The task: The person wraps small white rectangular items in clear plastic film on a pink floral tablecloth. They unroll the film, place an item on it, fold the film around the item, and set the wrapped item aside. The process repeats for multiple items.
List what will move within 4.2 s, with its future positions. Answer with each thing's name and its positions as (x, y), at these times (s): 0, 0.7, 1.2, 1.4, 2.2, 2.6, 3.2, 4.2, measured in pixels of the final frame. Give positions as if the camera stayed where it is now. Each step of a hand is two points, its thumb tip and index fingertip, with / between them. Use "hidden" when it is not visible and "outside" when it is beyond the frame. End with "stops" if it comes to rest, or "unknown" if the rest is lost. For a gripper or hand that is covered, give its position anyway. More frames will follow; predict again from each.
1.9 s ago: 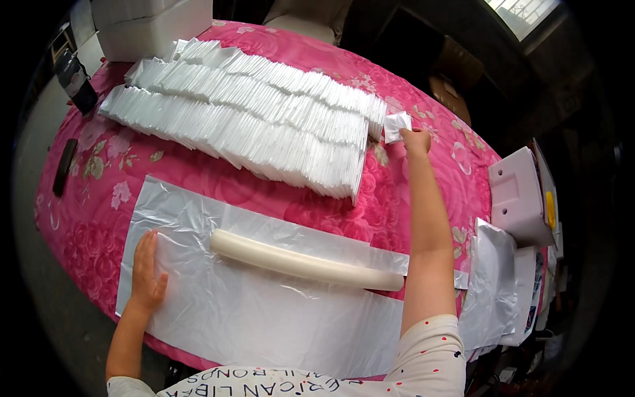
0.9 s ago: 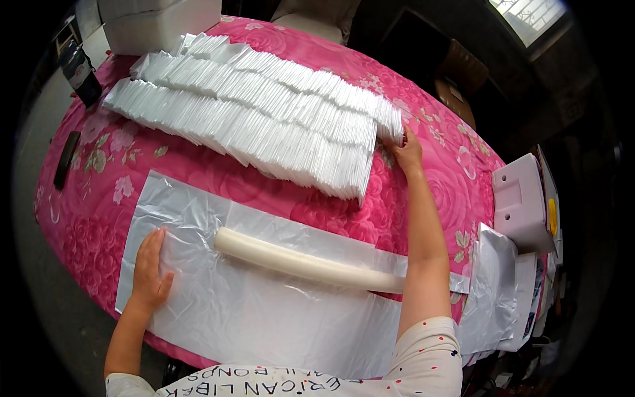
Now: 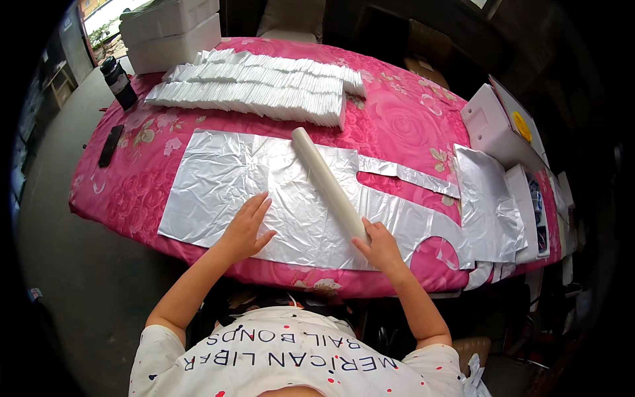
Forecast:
white plastic tube: (328, 187) (331, 218) (336, 221) (338, 220) (340, 224) stops
thin white plastic apron: (298, 203) (298, 203) (311, 205) (307, 207) (280, 209) (275, 204) (277, 205) (269, 201)
left hand: (274, 234)/(269, 200) (339, 246)/(341, 217) (346, 255)/(352, 225) (360, 245)/(359, 228) (226, 190)/(239, 174) (323, 244)/(327, 215) (324, 246)/(328, 216) (318, 169)/(322, 162)
right hand: (354, 240)/(363, 219) (437, 233)/(442, 222) (445, 235)/(449, 234) (362, 249)/(368, 246) (327, 288)/(337, 290) (328, 276)/(344, 288) (409, 153)/(404, 147) (329, 217)/(333, 189)

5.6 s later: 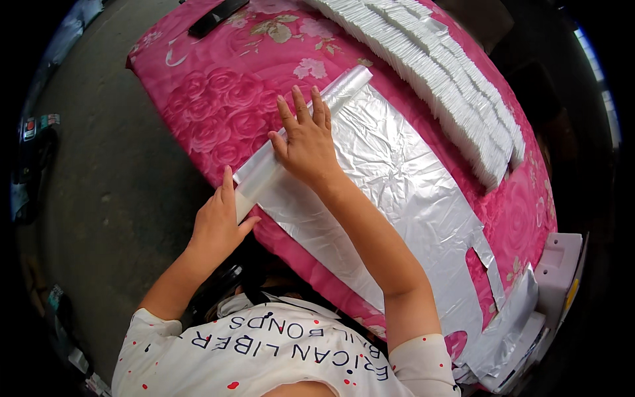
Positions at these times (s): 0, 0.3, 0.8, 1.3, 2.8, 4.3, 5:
white plastic tube: (298, 137) (333, 163) (399, 226) (349, 263) (407, 266) (443, 231) (460, 222)
thin white plastic apron: (310, 124) (347, 144) (421, 214) (383, 262) (407, 249) (399, 245) (372, 292)
left hand: (253, 219)/(227, 169) (281, 274)/(313, 232) (362, 270)/(366, 262) (318, 293)/(309, 293) (383, 285)/(409, 274) (345, 311)/(372, 304) (355, 306)/(378, 305)
right hand: (271, 134)/(287, 93) (352, 121)/(349, 102) (427, 218)/(423, 196) (472, 227)/(468, 221) (461, 218)/(457, 218) (445, 246)/(454, 229) (391, 295)/(395, 278)

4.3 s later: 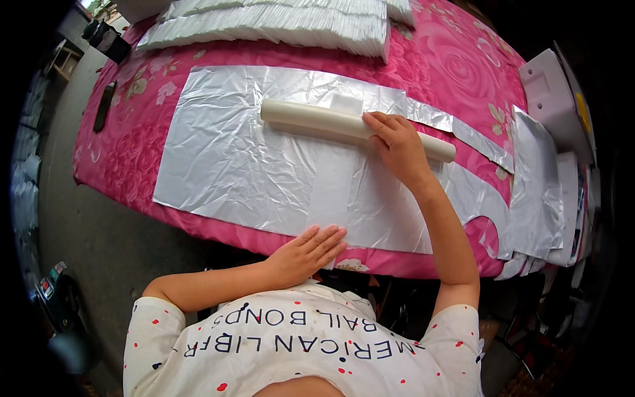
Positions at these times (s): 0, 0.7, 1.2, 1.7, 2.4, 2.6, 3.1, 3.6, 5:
white plastic tube: (359, 127) (365, 106) stops
thin white plastic apron: (337, 171) (327, 230) (351, 181) (341, 158) (340, 192) (339, 210) (336, 166) (339, 168) (383, 83)
left hand: (320, 264)/(341, 243) (307, 253)/(325, 240) (327, 189)/(322, 163) (336, 223)/(337, 176) (323, 231)/(332, 206) (322, 234)/(336, 200) (321, 174)/(307, 140) (352, 207)/(339, 148) (264, 242)/(267, 219)
right hand: (375, 139)/(367, 116) (349, 224)/(333, 204) (351, 188)/(350, 184) (349, 182)/(363, 160) (359, 201)/(346, 194) (353, 209)/(344, 198) (350, 169)/(353, 181) (349, 172)/(355, 184) (399, 86)/(398, 86)

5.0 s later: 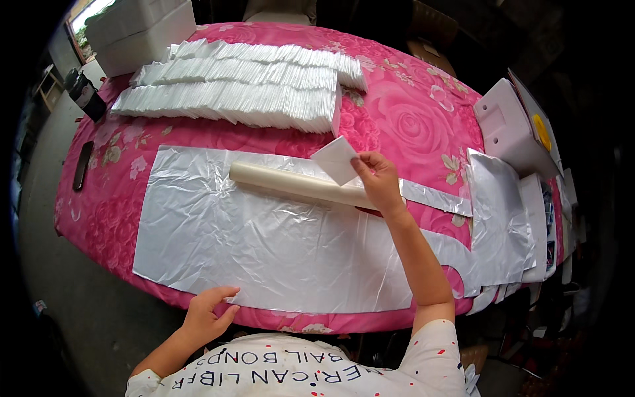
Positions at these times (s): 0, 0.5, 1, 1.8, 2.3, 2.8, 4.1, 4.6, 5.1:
white plastic tube: (317, 189) (317, 189) (334, 248) (337, 261) (340, 262) (337, 260) (339, 268) stops
thin white plastic apron: (336, 160) (383, 131) stops
thin white plastic apron: (293, 236) (293, 236) (293, 236) (299, 229) (311, 243) (261, 225) (262, 227) (266, 229) (252, 231)
left hand: (237, 311)/(238, 291) (244, 309)/(245, 290) (296, 305)/(306, 278) (340, 296)/(345, 253) (359, 294)/(358, 268) (174, 223)/(176, 211) (322, 276)/(326, 245) (322, 285)/(325, 245) (327, 284)/(329, 247)
right hand: (352, 162)/(351, 160) (377, 149)/(384, 140) (348, 307)/(363, 279) (464, 264)/(467, 256) (350, 310)/(360, 304) (331, 330)/(349, 315) (363, 174)/(347, 178) (473, 152)/(465, 138) (238, 246)/(244, 209)

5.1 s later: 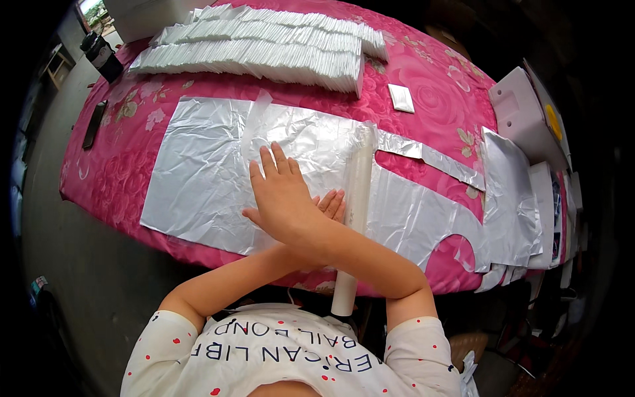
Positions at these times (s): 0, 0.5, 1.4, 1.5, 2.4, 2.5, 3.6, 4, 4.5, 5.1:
white plastic tube: (356, 218) (356, 218) (352, 220) (351, 220) (237, 200) (222, 197) (178, 187) (230, 184) (265, 209) (264, 255)
thin white plastic apron: (263, 184) (261, 184) (261, 183) (259, 183) (227, 180) (227, 174) (194, 167) (247, 160) (281, 184) (279, 239)
left hand: (339, 240)/(342, 201) (334, 247)/(335, 202) (334, 252)/(339, 201) (333, 252)/(338, 201) (186, 256)/(179, 230) (185, 257)/(178, 231) (179, 276)/(191, 251) (223, 286)/(244, 268) (243, 248)/(254, 250) (236, 308)/(243, 296)

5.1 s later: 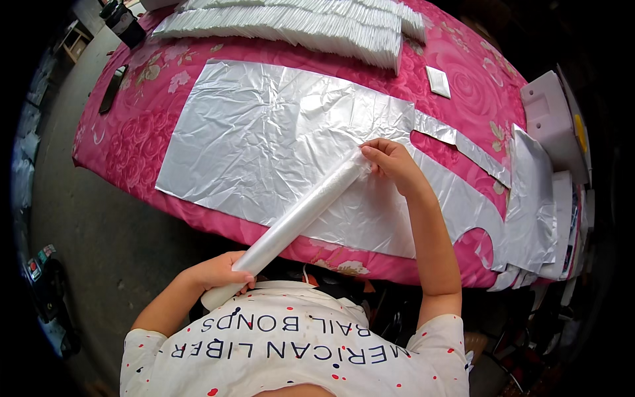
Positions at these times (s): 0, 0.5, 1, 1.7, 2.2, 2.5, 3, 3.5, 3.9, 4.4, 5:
white plastic tube: (290, 226) (290, 229) (273, 246) (323, 211) (338, 197) (338, 197) (443, 171) (360, 169) (377, 119) stops
thin white plastic apron: (306, 211) (305, 215) (363, 181) (357, 178) (364, 162) (356, 170) (354, 176) (348, 185) (346, 194) (339, 242) (364, 164)
left hand: (253, 280)/(260, 267) (251, 283)/(262, 266) (231, 295)/(242, 279) (282, 218)/(289, 196) (317, 275)/(339, 228) (324, 287)/(341, 241) (320, 283)/(346, 241) (323, 270)/(349, 250) (313, 266)/(335, 250) (317, 244)/(344, 218) (326, 194)/(333, 158)
right hand: (364, 146)/(360, 150) (363, 163)/(364, 167) (431, 135)/(433, 133) (411, 123)/(412, 122) (403, 113)/(407, 102) (366, 181)/(369, 151) (437, 187)/(447, 164) (373, 186)/(367, 159) (376, 176)/(364, 151) (359, 227)/(350, 206) (363, 191)/(364, 197)

